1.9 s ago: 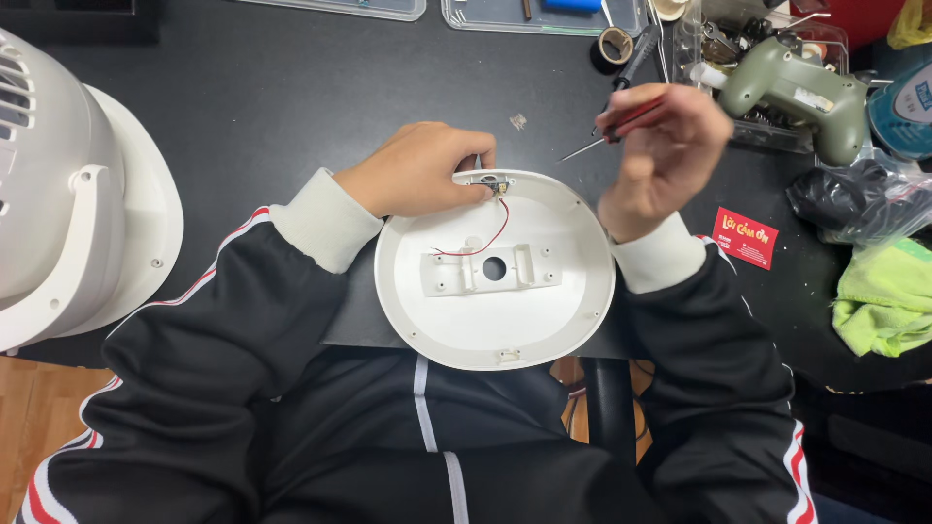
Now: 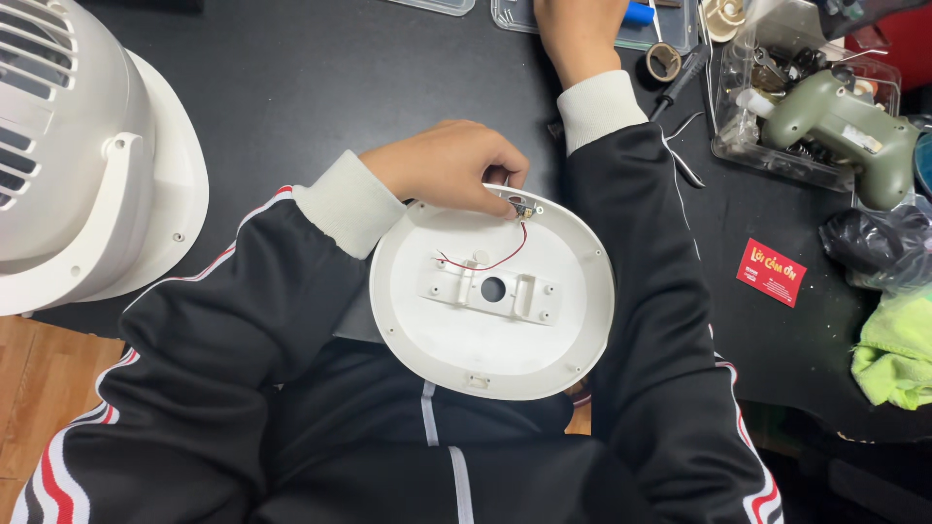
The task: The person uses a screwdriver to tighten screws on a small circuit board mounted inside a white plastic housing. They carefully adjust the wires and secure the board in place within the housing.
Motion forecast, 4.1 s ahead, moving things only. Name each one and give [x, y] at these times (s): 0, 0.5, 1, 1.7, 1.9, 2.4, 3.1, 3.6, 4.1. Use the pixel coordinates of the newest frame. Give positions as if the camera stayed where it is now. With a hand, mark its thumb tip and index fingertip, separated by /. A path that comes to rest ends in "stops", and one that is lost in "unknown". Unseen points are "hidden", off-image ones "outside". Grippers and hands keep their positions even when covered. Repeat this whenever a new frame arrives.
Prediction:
white oval plastic housing with circuit board: [492, 290] [498, 280] [506, 257] [508, 247] stops
left hand: [515, 214]/[498, 205] [518, 205]/[503, 197] [491, 193]/[483, 173] [496, 156]/[486, 161] [496, 156]/[483, 163] [494, 156]/[488, 164] stops

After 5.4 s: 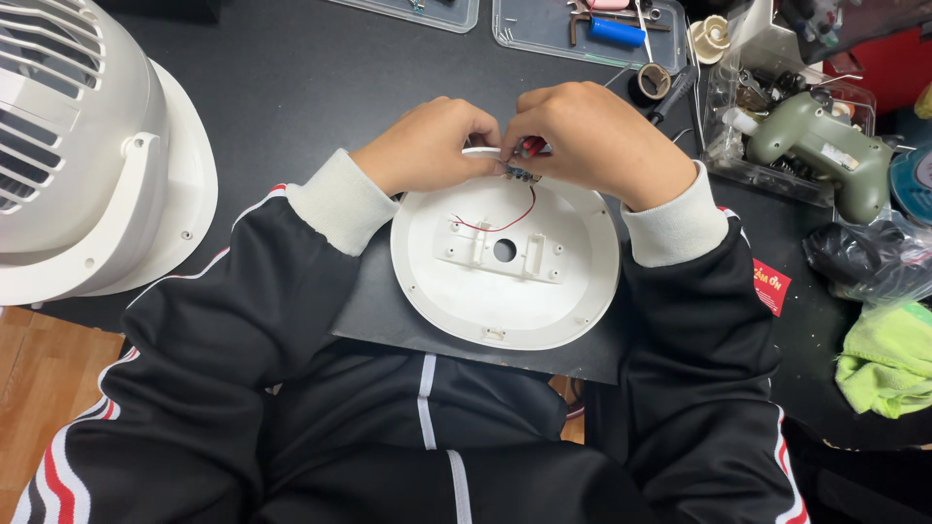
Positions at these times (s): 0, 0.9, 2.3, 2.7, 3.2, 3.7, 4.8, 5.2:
red-handled screwdriver: [537, 144] [544, 106] [555, 98] [558, 97] [554, 89] [555, 77] [608, 137] [608, 137]
right hand: [524, 159]/[509, 161] [560, 121]/[518, 110] [544, 88]/[574, 54] [545, 87]/[574, 54] [548, 75]/[569, 44] [544, 60]/[570, 28] [525, 162]/[509, 149] [523, 156]/[511, 160]

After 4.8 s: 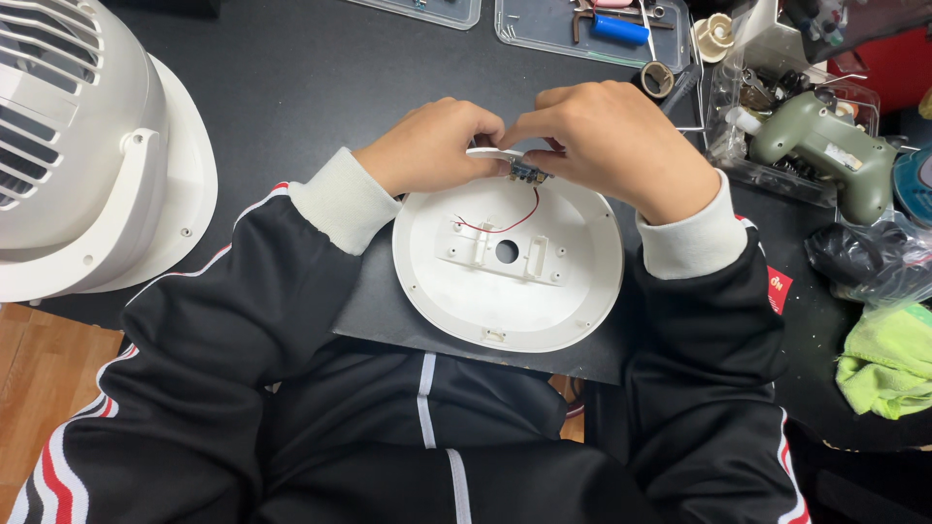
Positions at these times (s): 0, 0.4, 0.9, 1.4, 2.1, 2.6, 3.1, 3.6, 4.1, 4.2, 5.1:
red-handled screwdriver: [612, 135] [612, 136] [611, 137] [609, 145] [547, 161] [548, 162] [549, 165] [548, 167] [549, 168] [547, 168] [545, 176]
right hand: [528, 160]/[512, 147] [525, 154]/[514, 159] [529, 145]/[533, 168] [525, 153]/[525, 155] [529, 151]/[523, 153] [527, 155]/[526, 154] [528, 158]/[524, 158] [530, 163]/[527, 162] [525, 159]/[522, 160] [527, 162]/[526, 161] [524, 166]/[527, 172]

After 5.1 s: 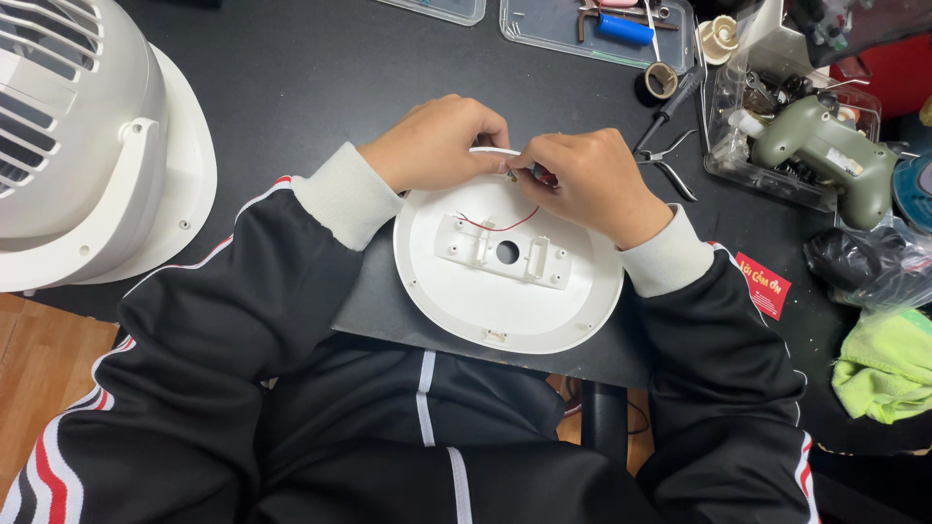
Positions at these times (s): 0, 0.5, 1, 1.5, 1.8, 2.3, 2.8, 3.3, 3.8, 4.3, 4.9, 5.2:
red-handled screwdriver: [548, 175] [549, 167] [553, 166] [556, 165] [555, 158] [555, 159] [555, 166] [559, 160] [558, 155] [631, 116] [590, 119] [591, 120]
left hand: [510, 161]/[494, 170] [503, 162]/[504, 151] [502, 162]/[502, 156] [506, 163]/[503, 162] [506, 162]/[504, 162] [499, 160]/[503, 156] [498, 163]/[505, 166] stops
right hand: [526, 164]/[529, 171] [522, 165]/[524, 159] [524, 165]/[525, 158] [532, 159]/[522, 160] [529, 161]/[523, 161] [532, 164]/[520, 162] [535, 166]/[518, 168] [530, 166]/[524, 165] [526, 166]/[528, 161] [637, 117]/[635, 102] [602, 107]/[639, 78] [601, 106]/[637, 78]

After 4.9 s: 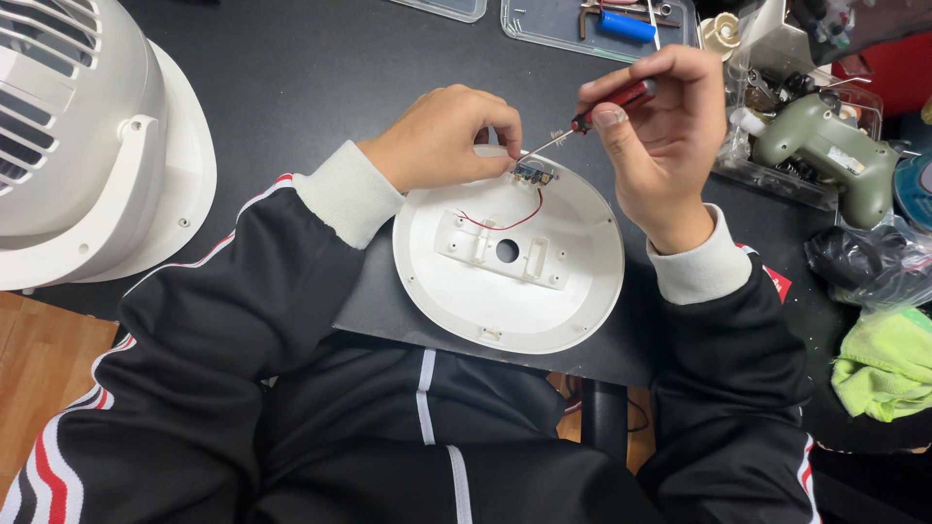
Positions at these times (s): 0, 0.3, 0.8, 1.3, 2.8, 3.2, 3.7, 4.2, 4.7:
red-handled screwdriver: [591, 116] [592, 117] [587, 118] [581, 127] [576, 119] [579, 114] [579, 115] [574, 122] [571, 126]
right hand: [603, 104]/[641, 75] [603, 104]/[640, 75] [593, 110]/[631, 78] [603, 125]/[605, 90] [576, 118]/[626, 77] [581, 114]/[634, 74] [577, 115]/[634, 75] [596, 120]/[624, 87] [590, 128]/[613, 93]

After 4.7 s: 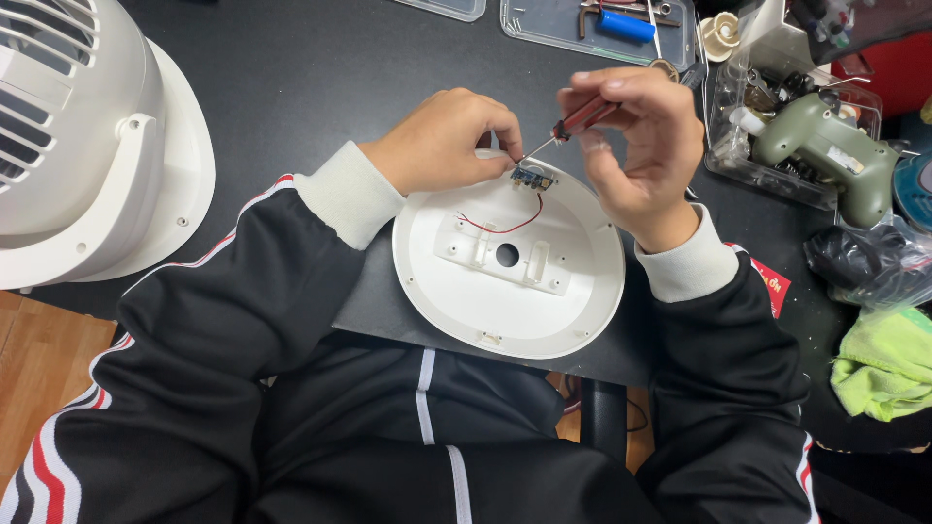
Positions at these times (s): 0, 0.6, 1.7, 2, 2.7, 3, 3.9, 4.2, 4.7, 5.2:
right hand: [590, 127]/[613, 92] [589, 129]/[616, 95] [577, 129]/[607, 90] [572, 127]/[612, 90] [571, 125]/[595, 88] [572, 126]/[605, 84] [576, 121]/[593, 76] [559, 129]/[597, 82] [578, 124]/[596, 79] [570, 125]/[594, 86]

